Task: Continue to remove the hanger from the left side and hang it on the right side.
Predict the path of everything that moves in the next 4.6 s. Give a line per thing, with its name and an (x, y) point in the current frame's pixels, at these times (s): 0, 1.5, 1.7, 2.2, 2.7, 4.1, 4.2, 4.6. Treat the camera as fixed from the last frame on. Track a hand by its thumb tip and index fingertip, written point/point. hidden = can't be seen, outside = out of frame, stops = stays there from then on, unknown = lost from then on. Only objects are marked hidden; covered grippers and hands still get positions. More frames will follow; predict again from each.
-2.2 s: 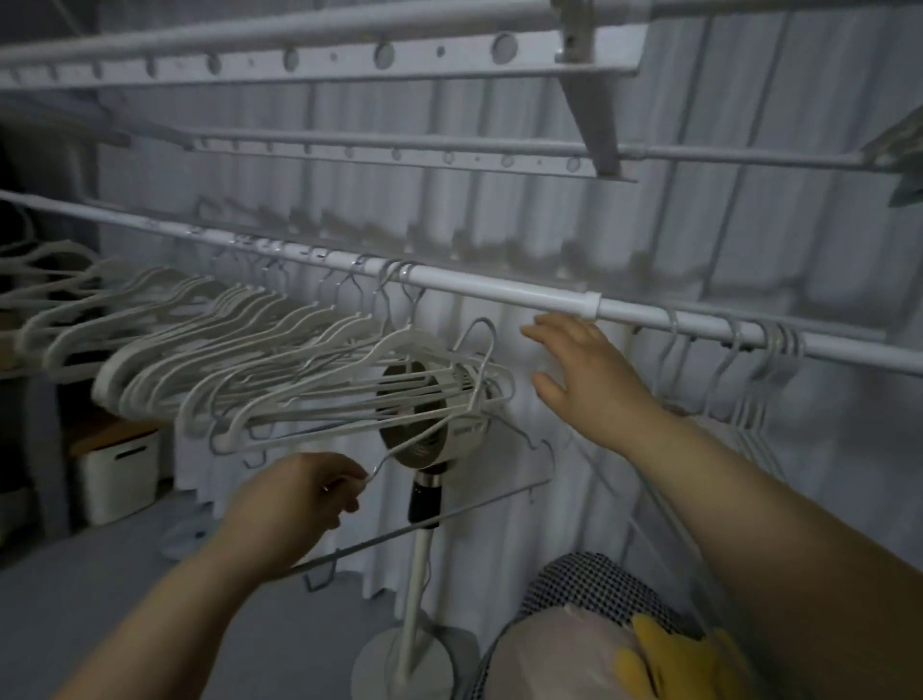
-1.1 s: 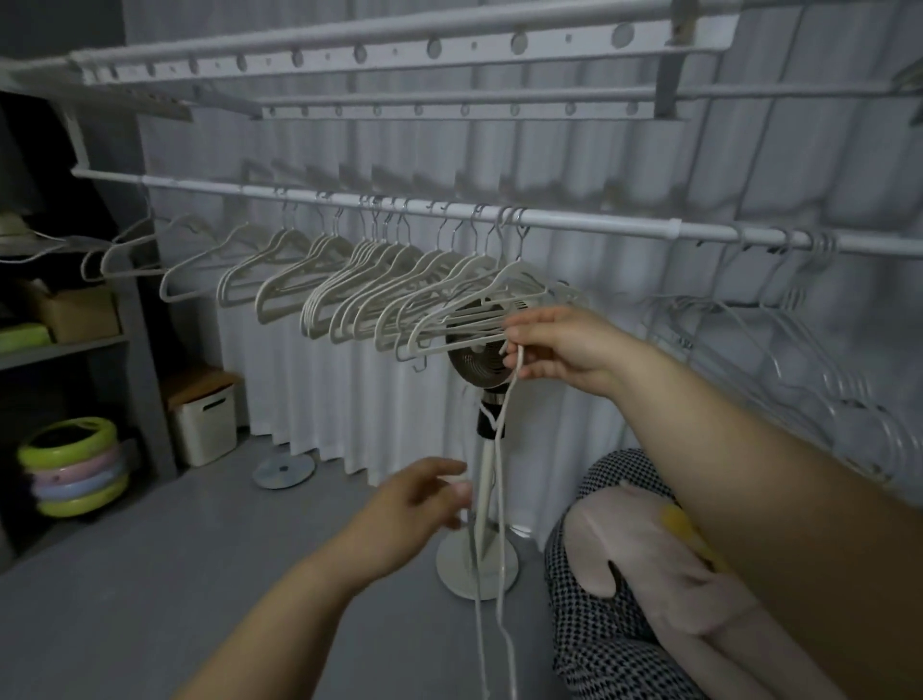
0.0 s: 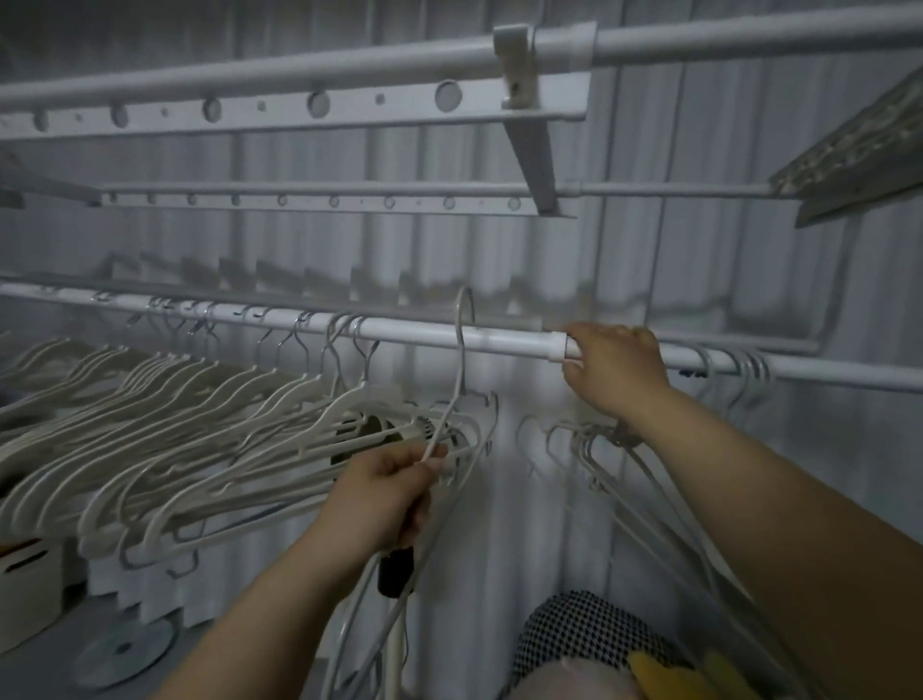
thin grey wire hanger: (425, 498) (525, 506) stops
white plastic hanger with metal hook: (310, 455) (339, 454) (353, 472) (402, 471) (489, 488) (458, 494) stops
thin grey wire hanger: hidden (261, 443) (261, 443) (261, 443) (304, 449) (297, 536) (231, 582) outside
left hand: (433, 455)/(456, 453) (283, 455)/(290, 439) (323, 472)/(337, 466) (278, 434)/(278, 417) (279, 420)/(282, 424) (208, 499)/(217, 505) (123, 541)/(142, 546) outside
right hand: (564, 352)/(558, 324) (416, 345)/(420, 315) (413, 347)/(416, 311) (426, 347)/(429, 311) (475, 352)/(464, 317) (359, 406)/(357, 348) (298, 416)/(300, 385) (2, 525)/outside

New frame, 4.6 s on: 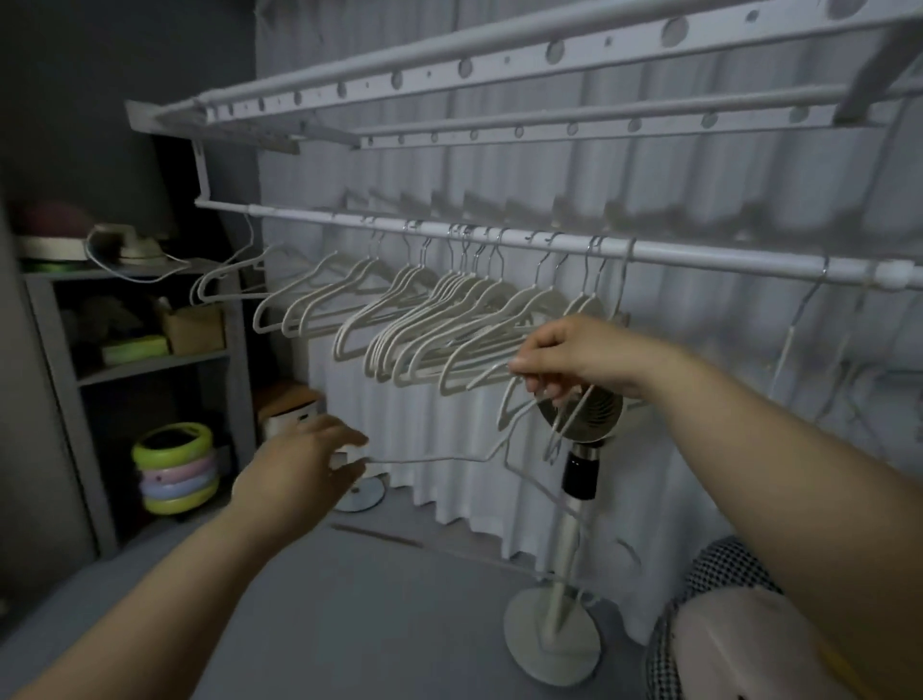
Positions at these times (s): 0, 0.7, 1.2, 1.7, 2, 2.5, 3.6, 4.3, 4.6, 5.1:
thin grey wire hanger: (804, 428) (804, 428) (804, 428) (806, 417) (814, 451) (871, 437) hidden hidden hidden hidden
white plastic hanger with metal hook: (762, 402) (762, 402) (762, 402) (763, 408) (777, 412) (828, 412) hidden hidden hidden hidden
thin grey wire hanger: (483, 505) (457, 574) (552, 479) (617, 418) (681, 380) (749, 385) stops
thin grey wire hanger: (594, 375) (594, 375) (594, 375) (594, 375) (594, 375) (594, 375) (592, 349) (620, 353) (675, 360) (686, 373)
white plastic hanger with metal hook: hidden hidden hidden hidden hidden hidden (564, 339) (585, 327) (619, 336) (599, 395)
left hand: (367, 450)/(369, 428) (466, 532)/(484, 531) (548, 451)/(562, 452) (620, 387)/(634, 389) (692, 338)/(714, 340) (769, 347)/(769, 345) (563, 336)/(558, 316) (559, 314)/(550, 319) (597, 317)/(587, 325) (568, 370)/(561, 379)
right hand: (504, 365)/(518, 377) (519, 361)/(514, 365) (677, 364)/(656, 344) (710, 393)/(701, 392) (815, 324)/(803, 312) (835, 311)/(840, 278) (612, 263)/(610, 231) (635, 258)/(636, 225) (685, 263)/(681, 230) (678, 286)/(668, 267)

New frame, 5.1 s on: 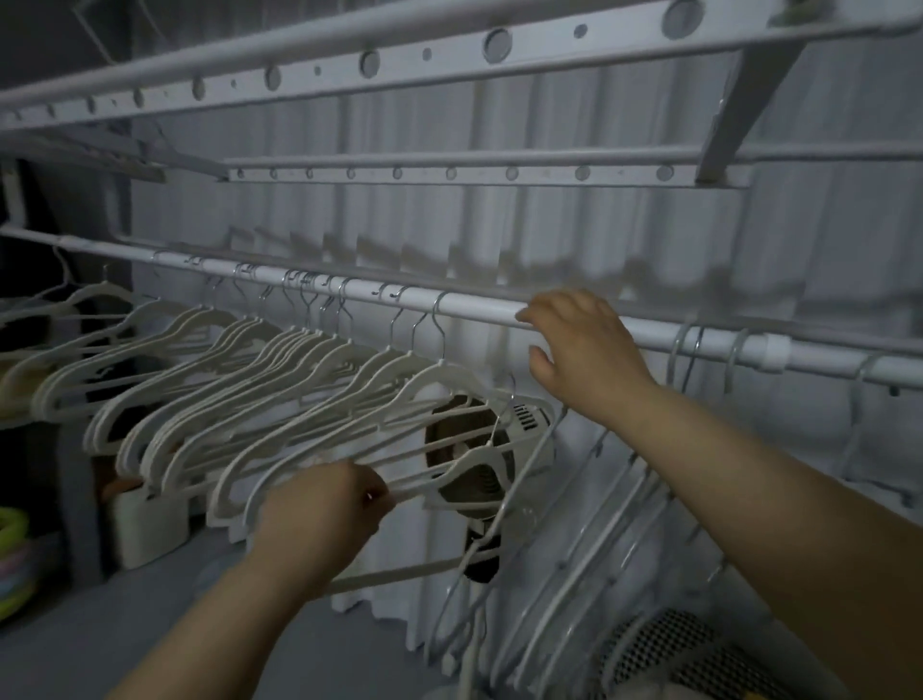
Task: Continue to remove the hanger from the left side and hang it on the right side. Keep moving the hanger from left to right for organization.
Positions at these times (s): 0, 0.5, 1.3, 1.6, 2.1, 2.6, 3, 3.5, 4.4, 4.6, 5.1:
thin grey wire hanger: (537, 483) (490, 511) (490, 511) (490, 511) (490, 511) hidden hidden hidden hidden hidden hidden
white plastic hanger with metal hook: (440, 505) (351, 629) outside outside outside (317, 553) (441, 450) (489, 458) (490, 469) (512, 469) (470, 478)
left hand: (396, 473)/(393, 482) (229, 570)/(232, 601) outside outside/(76, 673) outside/(138, 672) (253, 557)/(278, 528) (433, 427)/(459, 414) (483, 437)/(515, 422) (343, 391)/(352, 385) (305, 406)/(299, 378) (275, 444)/(282, 435)
right hand: (534, 359)/(526, 333) (405, 470)/(416, 489) (66, 528)/(38, 520) (31, 535)/outside (199, 448)/(176, 447) (500, 364)/(505, 320) (555, 365)/(552, 299) (521, 335)/(528, 277) (485, 320)/(496, 282) (455, 316)/(471, 285) (417, 324)/(436, 283)

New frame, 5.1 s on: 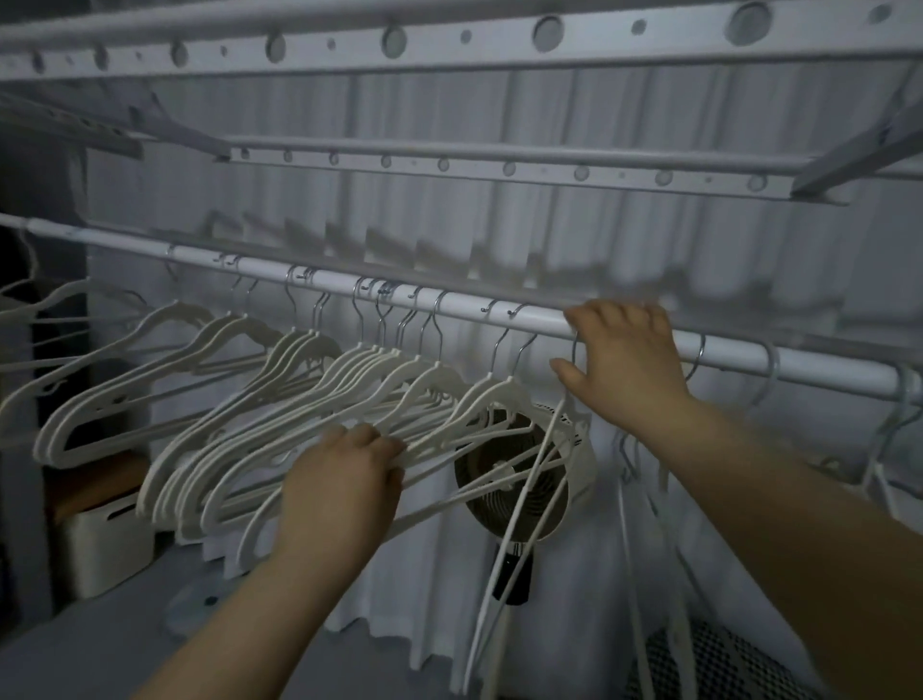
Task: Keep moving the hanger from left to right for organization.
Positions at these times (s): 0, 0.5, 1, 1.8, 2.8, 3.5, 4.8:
white plastic hanger with metal hook: (534, 483) (538, 479) (531, 484) (531, 484) (531, 484) (535, 483) (596, 497)
white plastic hanger with metal hook: (461, 440) (483, 434) (489, 506) outside outside outside (536, 483)
left hand: (380, 503)/(389, 491) (429, 419)/(424, 422) (425, 471)/(418, 481) unknown
right hand: (547, 352)/(561, 302) (574, 354)/(580, 292) (606, 387)/(600, 355) (106, 599)/(115, 640) outside/(11, 531) (531, 480)/(527, 463) (635, 429)/(634, 374)

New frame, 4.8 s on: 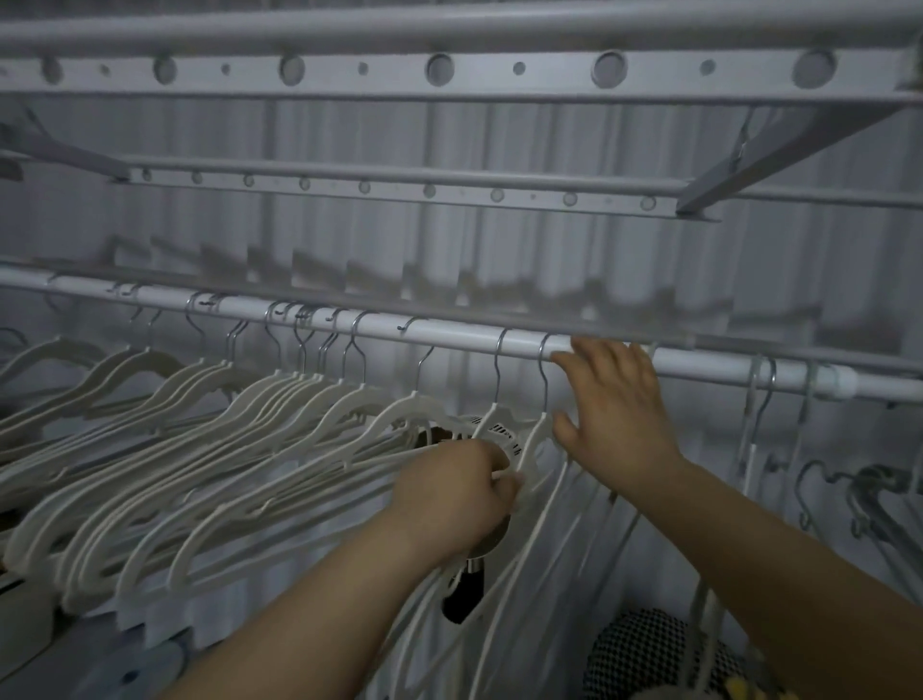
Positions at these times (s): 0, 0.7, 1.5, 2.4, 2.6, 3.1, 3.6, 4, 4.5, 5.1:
white plastic hanger with metal hook: (526, 505) (489, 510) hidden hidden hidden hidden hidden hidden hidden hidden
white plastic hanger with metal hook: (469, 498) (441, 489) hidden hidden hidden hidden hidden hidden hidden hidden
white plastic hanger with metal hook: (361, 455) (362, 454) (333, 568) hidden hidden hidden outside (346, 518) (398, 462) (385, 480)
left hand: (520, 459)/(507, 467) (342, 448)/(341, 468) (275, 552)/(288, 563) outside outside outside outside (320, 532)/(351, 507) (384, 468)/(400, 455) (278, 419)/(278, 393)
right hand: (557, 435)/(554, 382) (480, 378)/(477, 315) (404, 426)/(389, 363) outside outside outside (426, 393)/(420, 390) (506, 381)/(509, 314) (499, 371)/(495, 309) (463, 357)/(482, 327)

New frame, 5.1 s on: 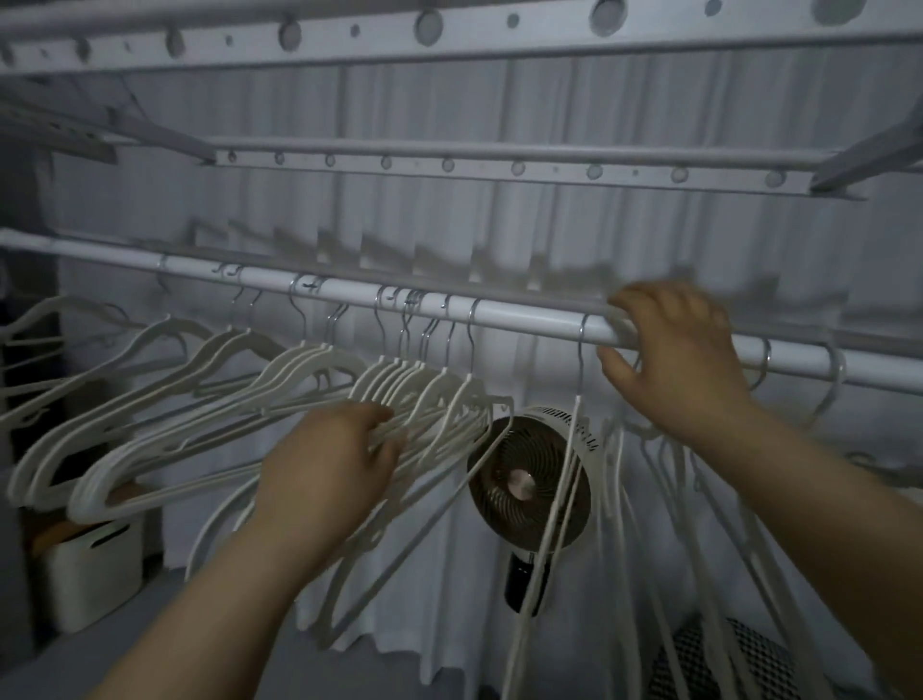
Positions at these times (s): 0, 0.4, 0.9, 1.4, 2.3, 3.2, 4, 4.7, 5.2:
white plastic hanger with metal hook: (433, 462) (432, 462) (457, 466) (526, 486) (511, 512) (511, 512) (491, 496) (581, 506) (563, 500)
white plastic hanger with metal hook: hidden (400, 441) (402, 437) (439, 436) (349, 633) hidden outside (447, 453) (470, 474)
left hand: (403, 412)/(397, 383) (367, 449)/(368, 440) (359, 430)/(360, 433) (412, 405)/(406, 415) (209, 662)/(232, 671) unknown
right hand: (598, 353)/(610, 320) (449, 382)/(479, 351) (452, 408)/(483, 380) (513, 408)/(533, 351) (386, 526)/(381, 490) outside (499, 469)/(436, 417) (550, 472)/(509, 461) (523, 457)/(493, 448)

